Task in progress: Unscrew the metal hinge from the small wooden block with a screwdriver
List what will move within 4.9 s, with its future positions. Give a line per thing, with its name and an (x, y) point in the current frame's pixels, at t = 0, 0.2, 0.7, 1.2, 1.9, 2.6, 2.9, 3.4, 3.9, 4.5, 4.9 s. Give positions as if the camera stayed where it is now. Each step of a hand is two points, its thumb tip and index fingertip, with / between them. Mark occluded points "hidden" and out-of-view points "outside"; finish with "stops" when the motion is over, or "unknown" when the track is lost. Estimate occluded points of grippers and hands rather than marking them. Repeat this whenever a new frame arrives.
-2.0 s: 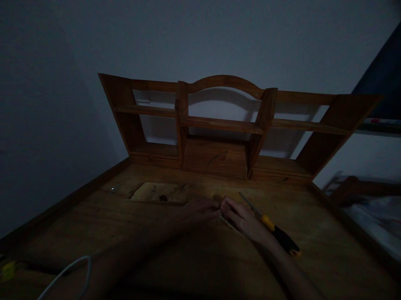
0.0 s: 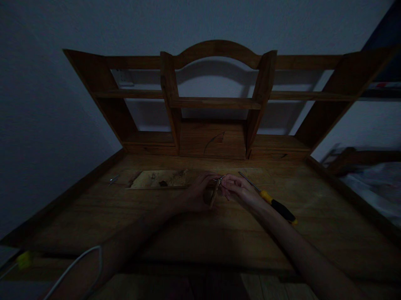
left hand: (218, 211)/(220, 179) (218, 212)/(218, 179) (218, 208)/(218, 178) (218, 207)/(218, 177) (220, 206)/(220, 174) (221, 206)/(218, 174) (220, 201)/(217, 174) stops
right hand: (223, 183)/(223, 187) (222, 183)/(222, 185) (222, 181)/(221, 186) (221, 183)/(221, 185) (222, 181)/(222, 182) (222, 182)/(220, 179) (221, 183)/(220, 177) (222, 181)/(221, 187) (222, 182)/(223, 183) (222, 181)/(222, 187) (223, 179)/(223, 187)

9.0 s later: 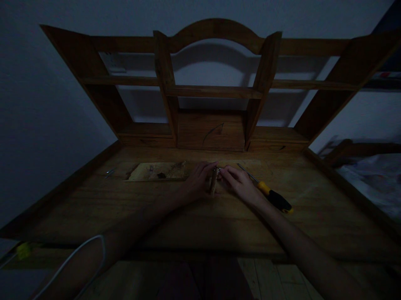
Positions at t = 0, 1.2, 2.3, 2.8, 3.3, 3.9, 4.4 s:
small wooden block: (214, 181) (212, 179) hidden hidden hidden (199, 163) (202, 166)
small metal screw: hidden (217, 169) hidden hidden (112, 174) stops
right hand: (222, 171)/(221, 179) (219, 174)/(218, 173) (147, 147)/(148, 148) (100, 168)/(103, 160) (212, 145)/(212, 141) (215, 163)/(219, 164) (212, 166)/(213, 169)

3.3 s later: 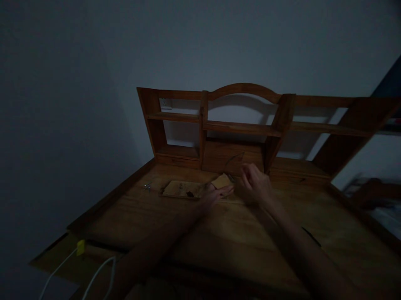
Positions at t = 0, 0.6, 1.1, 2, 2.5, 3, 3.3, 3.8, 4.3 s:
right hand: (242, 173)/(241, 169) (242, 188)/(244, 190) (239, 191)/(239, 194) (238, 192)/(237, 195) (238, 192)/(236, 195) (239, 192)/(236, 195) (237, 192)/(239, 196) (237, 193)/(236, 195) (237, 192)/(235, 194)

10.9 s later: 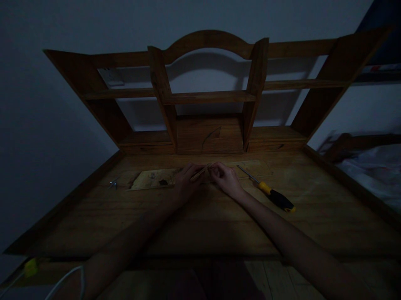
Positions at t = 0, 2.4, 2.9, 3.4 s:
small wooden block: (199, 173) (194, 162) (195, 164) (197, 165)
left hand: (203, 173)/(204, 168) (201, 166)/(198, 162) unknown

